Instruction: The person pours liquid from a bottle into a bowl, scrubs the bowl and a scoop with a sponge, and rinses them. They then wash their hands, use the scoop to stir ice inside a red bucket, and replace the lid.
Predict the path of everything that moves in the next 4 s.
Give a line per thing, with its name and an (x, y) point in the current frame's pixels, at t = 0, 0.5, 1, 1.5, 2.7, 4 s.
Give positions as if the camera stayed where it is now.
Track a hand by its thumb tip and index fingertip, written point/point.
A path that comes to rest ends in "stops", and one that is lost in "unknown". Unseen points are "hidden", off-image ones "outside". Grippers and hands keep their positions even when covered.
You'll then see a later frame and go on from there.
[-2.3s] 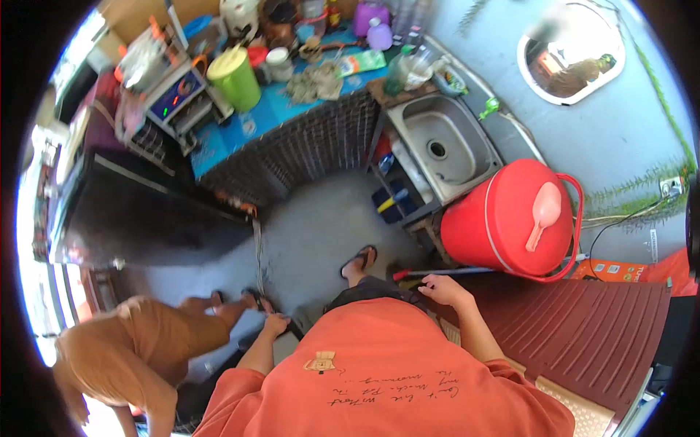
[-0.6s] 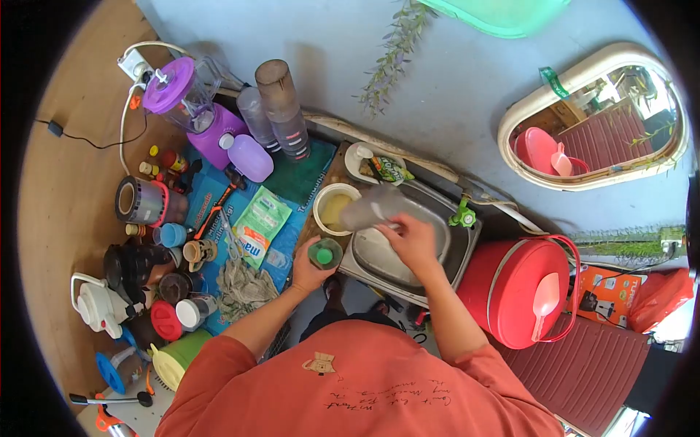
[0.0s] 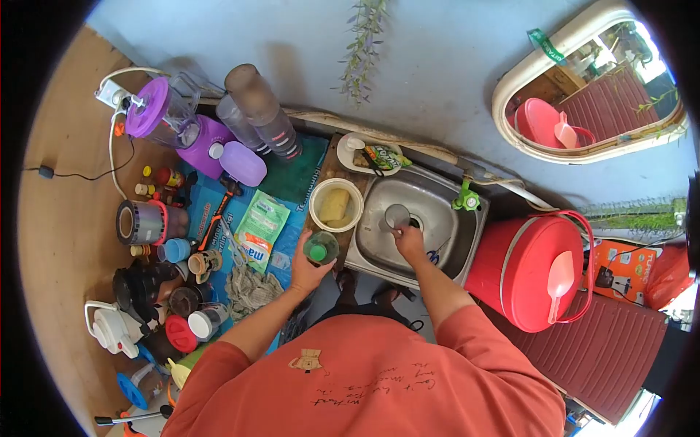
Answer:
clear plastic cup: (397, 217) (386, 208) stops
white plastic bowl: (336, 205) (336, 205) (392, 233) (442, 252) (462, 234) (426, 230)
yellow sponge: (336, 204) (336, 204) (397, 232) hidden (410, 218) (424, 229)
left hand: (333, 261)/(310, 234) (328, 299)/(321, 286) (403, 250)/(401, 238) (452, 259)/(450, 251) (421, 220)/(424, 212) (344, 266)/(320, 260)
right hand: (394, 233)/(396, 230) (362, 208)/(366, 211) (411, 245)/(419, 245) (461, 263)/(469, 269) (448, 255)/(457, 249) (427, 256)/(424, 258)

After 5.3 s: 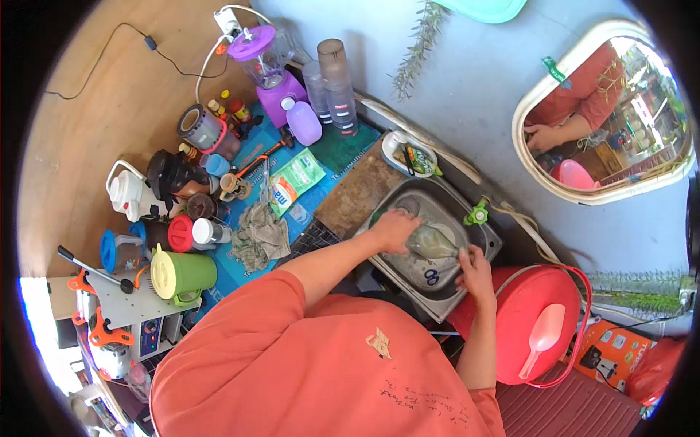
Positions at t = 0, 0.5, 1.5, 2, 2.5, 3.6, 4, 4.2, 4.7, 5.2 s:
green plastic bottle: (424, 239) (418, 240) (413, 224) (418, 222) (421, 224) (441, 238) (426, 223) (424, 226) (406, 232) (398, 188)
green bottle cap: (464, 255) (483, 255) (470, 279) (468, 280) (469, 279) (473, 250) (483, 247) (477, 240) hidden hidden
left hand: (403, 251)/(418, 221) (394, 253)/(410, 225) (401, 230)/(411, 213) (406, 223)/(417, 208) (409, 223)/(419, 209) (422, 248)/(438, 221) (407, 233)/(424, 205) (406, 243)/(419, 208) (384, 246)/(411, 222) (380, 204)/(396, 173)
right hand: (468, 248)/(463, 253) (480, 260)/(484, 246) (466, 284)/(474, 274) (466, 284)/(469, 280) (466, 282)/(469, 278) (480, 251)/(470, 246) (493, 249)/(482, 242) (476, 244)/(472, 238) (456, 247)/(455, 227) (432, 183)/(440, 195)

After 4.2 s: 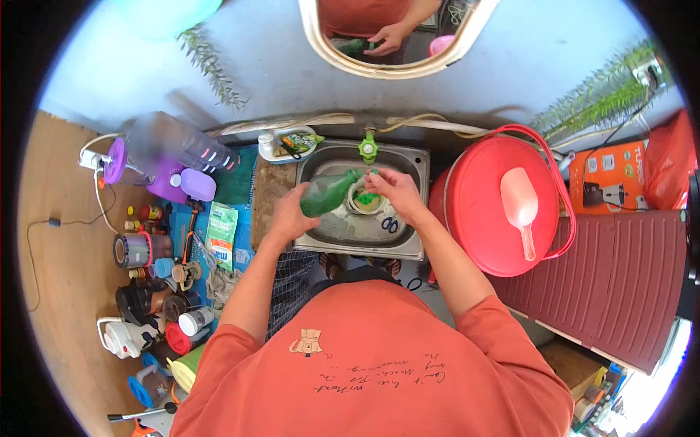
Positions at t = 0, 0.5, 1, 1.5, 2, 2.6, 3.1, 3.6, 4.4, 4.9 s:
green plastic bottle: (323, 196) (310, 213) (279, 183) (276, 174) (268, 168) (247, 175) (249, 161) (247, 160) (250, 161) (266, 158)
green bottle cap: (375, 173) hidden hidden hidden hidden (251, 161) (247, 157) hidden hidden hidden
left hand: (317, 221)/(307, 185) (296, 238)/(307, 201) (274, 207)/(270, 172) (272, 194)/(265, 165) (269, 184)/(255, 159) (253, 186)/(238, 164) (238, 159)/(233, 152) (241, 152)/(243, 141) (241, 150)/(238, 140) (271, 152)/(258, 132)
right hand: (372, 177)/(368, 174) (342, 197)/(325, 182) (289, 160)/(307, 163) (282, 147)/(307, 166) (263, 155)/(286, 154) (240, 151)/(249, 166) (247, 147)/(248, 164) (247, 144)/(252, 168) (260, 148)/(257, 167) (288, 145)/(259, 166)

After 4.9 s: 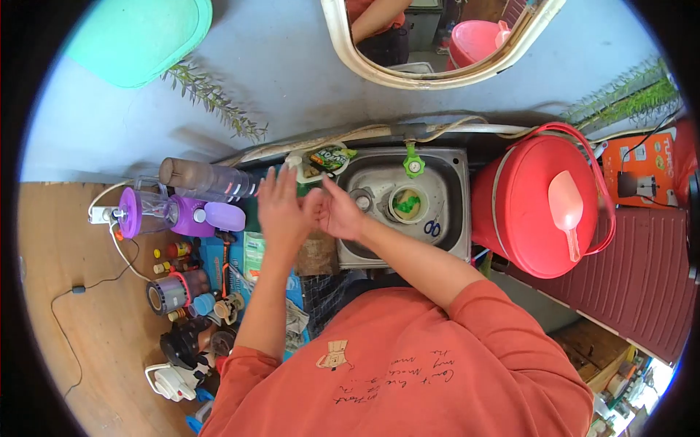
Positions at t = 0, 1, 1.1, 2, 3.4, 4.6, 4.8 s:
white plastic bowl: (409, 204) (406, 206) (406, 203) (413, 188) (409, 194) stops
yellow sponge: (408, 204) (410, 206) (409, 203) (415, 191) (411, 198) stops
left hand: (313, 191)/(293, 170) (416, 155)/(415, 174) (414, 155)/(414, 172) (427, 163)/(402, 170) (401, 202)/(405, 213) stops
right hand: (327, 175)/(299, 203) (415, 211)/(422, 220) (413, 208)/(418, 216) (419, 197)/(421, 210) (475, 180)/(483, 183) (491, 170)/(496, 179) (494, 170)/(499, 180)

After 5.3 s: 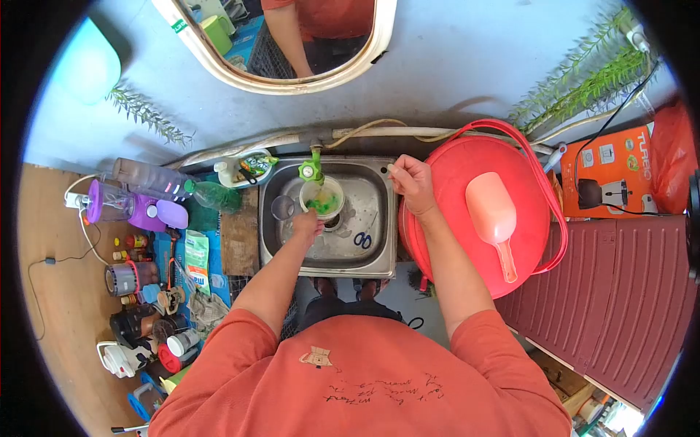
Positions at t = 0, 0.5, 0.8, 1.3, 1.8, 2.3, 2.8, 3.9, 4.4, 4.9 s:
white plastic bowl: (322, 198) (332, 191) (332, 190) (337, 189) (332, 189) (334, 188) (333, 200) (328, 199) stops
yellow sponge: (323, 201) (333, 192) (334, 192) (337, 190) (331, 190) (334, 189) (334, 202) (328, 200) stops
left hand: (313, 207)/(319, 216) (322, 201)/(327, 209) (324, 200)/(328, 207) (328, 200)/(332, 206) (322, 200)/(325, 205) (325, 202)/(329, 206) (327, 209)/(332, 216) (323, 205)/(327, 214) (319, 204)/(323, 211) (323, 208)/(325, 213)

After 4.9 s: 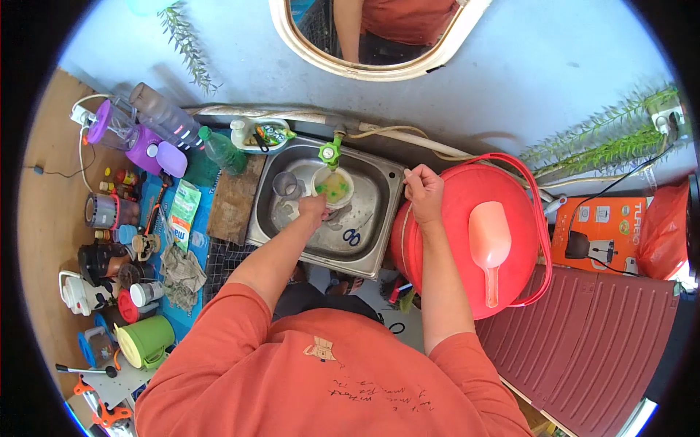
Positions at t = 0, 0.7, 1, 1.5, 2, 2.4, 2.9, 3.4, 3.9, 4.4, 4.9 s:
white plastic bowl: (332, 187) (332, 193) (334, 186) (337, 177) (336, 180) (334, 185) (272, 199) (222, 193) stops
yellow sponge: (334, 188) (332, 193) (335, 186) (337, 177) (337, 181) (334, 186) (272, 198) (221, 191) stops
left hand: (325, 195)/(326, 200) (324, 199)/(324, 205) (327, 196)/(327, 200) (330, 189)/(330, 192) (329, 192)/(331, 194) (324, 196)/(325, 199) (262, 213)/(265, 217) (218, 210)/(222, 212) (295, 210)/(299, 204) (337, 178)/(337, 176) (357, 184)/(350, 173)
right hand: (407, 171)/(409, 184) (405, 171)/(409, 183) (405, 172)/(408, 184) (404, 170)/(407, 182) (404, 170)/(407, 182) (398, 169)/(402, 182) (351, 181)/(355, 189) (328, 173)/(326, 179) (335, 183)/(323, 188) (345, 178)/(331, 172) (332, 167)/(316, 164)

